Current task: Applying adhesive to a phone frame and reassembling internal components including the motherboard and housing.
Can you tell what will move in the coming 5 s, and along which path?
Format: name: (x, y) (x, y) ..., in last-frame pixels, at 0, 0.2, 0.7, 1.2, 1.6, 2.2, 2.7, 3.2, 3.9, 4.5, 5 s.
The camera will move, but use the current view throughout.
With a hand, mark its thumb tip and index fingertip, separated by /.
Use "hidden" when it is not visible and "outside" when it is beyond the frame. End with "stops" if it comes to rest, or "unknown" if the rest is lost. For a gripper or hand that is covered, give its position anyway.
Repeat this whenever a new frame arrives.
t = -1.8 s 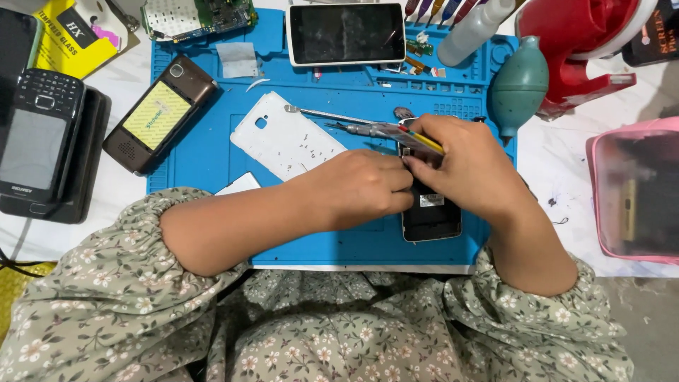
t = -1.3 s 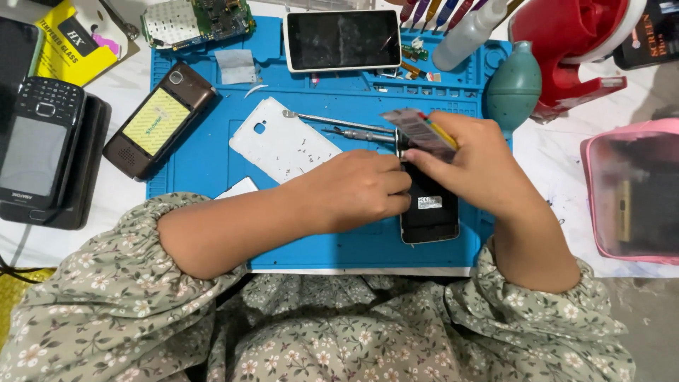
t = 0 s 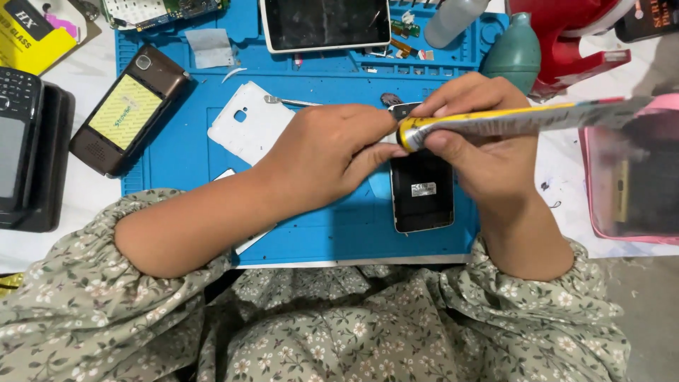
yellow T-7000 glue tube: (515, 120) (519, 119) (629, 24) (479, 66) (477, 69) (471, 73) (463, 83) (463, 87) (466, 83) (473, 64) (474, 68)
left hand: (403, 151)/(379, 150) (402, 149)/(379, 192) (401, 189)/(384, 230) (383, 155)/(378, 149) (386, 165)/(391, 143) (387, 164)/(391, 150) (387, 166)/(389, 151) (386, 167)/(389, 153) (386, 166)/(390, 151) (389, 166)/(393, 154) (392, 175)/(398, 163)
right hand: (431, 134)/(444, 117) (448, 149)/(453, 127) (654, 28)/(608, 18) (418, 96)/(420, 92) (418, 95)/(422, 91) (418, 95)/(423, 97) (411, 113)/(413, 115) (410, 118)/(408, 113) (415, 111)/(413, 110) (435, 77)/(438, 68) (437, 77)/(437, 70)

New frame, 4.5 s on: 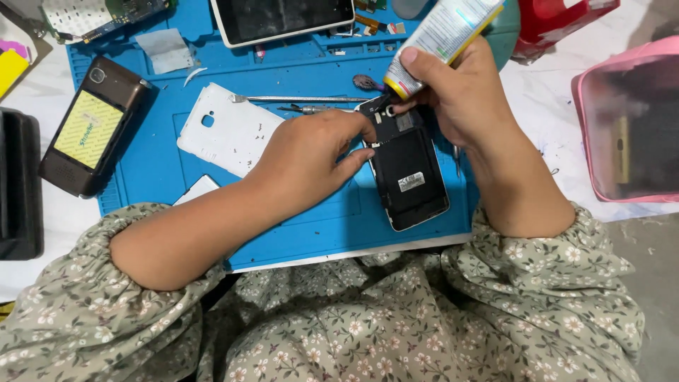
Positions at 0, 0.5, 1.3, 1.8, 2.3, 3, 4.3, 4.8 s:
yellow T-7000 glue tube: (443, 34) (445, 38) (433, 49) (431, 51) (428, 50) (506, 21) (478, 30) (488, 46)
left hand: (367, 155)/(370, 142) (372, 164)/(376, 150) (364, 173)/(382, 171) (385, 171)/(351, 182) (387, 164)/(359, 185) (331, 97)/(361, 53) (359, 114)/(339, 63) (354, 113)/(340, 60)
right hand: (404, 53)/(408, 43) (406, 53)/(407, 46) (407, 50)/(415, 53) (407, 49)/(416, 52) (408, 46)/(417, 51) (430, 51)/(437, 24) (411, 75)/(420, 37) (399, 93)/(411, 55)

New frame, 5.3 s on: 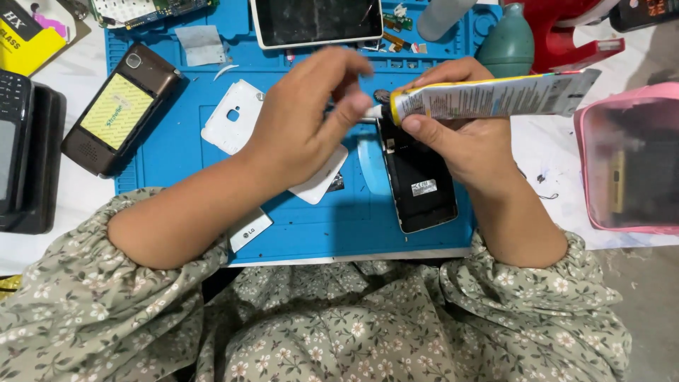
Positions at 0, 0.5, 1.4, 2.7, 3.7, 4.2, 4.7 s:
yellow T-7000 glue tube: (490, 99) (495, 76) (494, 79) (495, 82) (332, 20) outside (262, 13)
white glue tube cap: (372, 111) (380, 114) (373, 94) (371, 100) hidden hidden (212, 64)
black smartphone without back cover: (418, 170) (418, 170) (418, 170) (418, 170) (414, 165) (415, 163) (403, 107)
left hand: (365, 99)/(370, 78) (381, 115)/(359, 124) (395, 138)/(362, 91) (369, 94)/(384, 103) outside/(239, 0) (273, 23)/(275, 13) (370, 107)/(400, 104)
right hand: (406, 118)/(424, 87) (411, 116)/(429, 86) (431, 94)/(474, 64) (423, 96)/(447, 85) (425, 89)/(421, 86) (424, 100)/(420, 93) (468, 58)/(458, 44)

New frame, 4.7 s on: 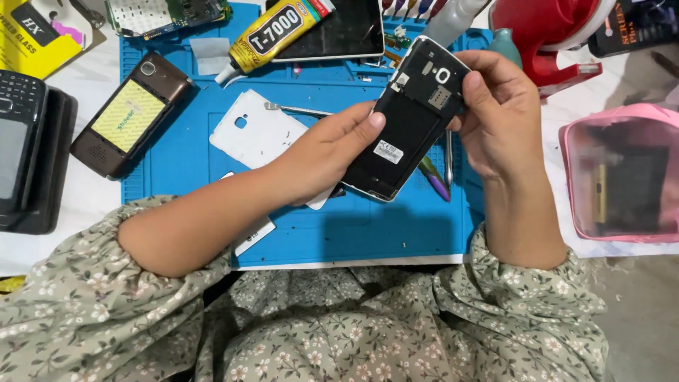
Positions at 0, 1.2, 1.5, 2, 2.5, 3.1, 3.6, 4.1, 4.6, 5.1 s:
black smartphone without back cover: (406, 119) (399, 155) (398, 155) (396, 154) (408, 154) (437, 122) (438, 124) (441, 130) (432, 134) (419, 140)
left hand: (378, 118)/(404, 116) (383, 130)/(398, 154) (386, 131)/(401, 155) (384, 130)/(385, 158) (387, 127)/(385, 167) (396, 156)/(406, 139) (388, 148)/(401, 133) (389, 159)/(399, 140) (395, 156)/(392, 140) (389, 133)/(386, 147)
right hand: (468, 75)/(458, 63) (396, 134)/(416, 83) (397, 133)/(417, 81) (394, 135)/(411, 79) (413, 128)/(436, 90) (476, 100)/(511, 61) (476, 109)/(512, 69) (463, 121)/(497, 96) (458, 129)/(490, 108) (497, 91)/(461, 95)

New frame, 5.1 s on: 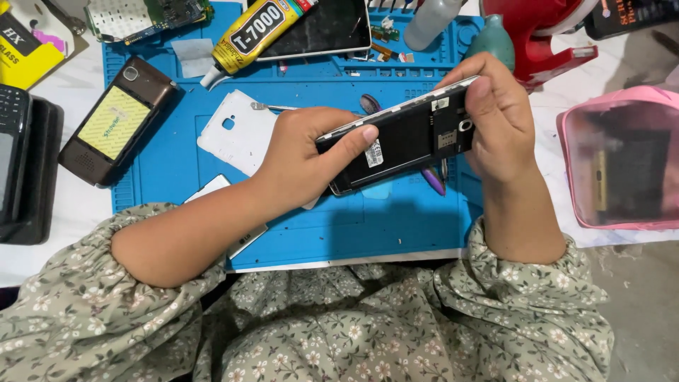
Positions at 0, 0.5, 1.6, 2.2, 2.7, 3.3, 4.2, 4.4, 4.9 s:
black smartphone without back cover: (403, 135) (396, 116) (391, 174) (395, 169) (405, 155) (424, 140) stops
left hand: (372, 129)/(371, 144) (361, 117)/(356, 135) (373, 153)/(347, 181) (352, 141)/(367, 180) (369, 146)/(348, 181) (379, 162)/(347, 194) (368, 180)/(339, 212) (367, 166)/(339, 211) (379, 179)/(343, 212)
right hand: (480, 81)/(447, 86) (499, 67)/(455, 84) (415, 160)/(401, 152) (424, 151)/(400, 145) (434, 122)/(412, 113) (459, 99)/(440, 93) (469, 106)/(444, 91) (473, 101)/(443, 89) (465, 108)/(438, 91)

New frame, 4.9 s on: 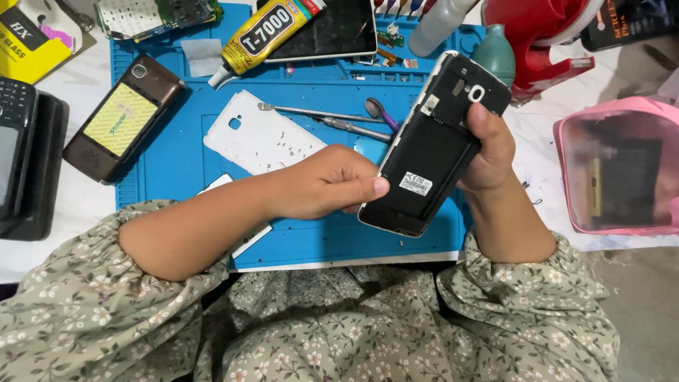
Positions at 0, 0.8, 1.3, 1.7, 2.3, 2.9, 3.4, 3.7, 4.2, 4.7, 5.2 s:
black smartphone without back cover: (434, 144) (417, 164) (392, 100) (386, 98) (383, 106) (399, 98) (395, 95) (395, 93) (278, 18) (196, 13) (201, 16)
silver precision screwdriver: (352, 128) (352, 128) (352, 128) (352, 128) (352, 128) (352, 128) (352, 128) (352, 128) (352, 128) (332, 124) (333, 89)
left hand: (385, 181)/(349, 212) (389, 183)/(352, 201) (357, 118)/(344, 165) (390, 148)/(396, 114) (385, 159)/(376, 76) (387, 167)/(397, 115) (374, 155)/(387, 130) (379, 151)/(382, 134) (258, 58)/(252, 39) (178, 44)/(184, 28) (190, 45)/(192, 24)
right hand: (469, 113)/(443, 96) (509, 106)/(463, 149) (418, 133)/(414, 168) (402, 127)/(415, 88) (394, 162)/(388, 98) (394, 170)/(409, 99) (413, 135)/(422, 87) (411, 135)/(425, 92) (478, 75)/(478, 51) (363, 134)/(357, 126) (360, 96)/(350, 74)

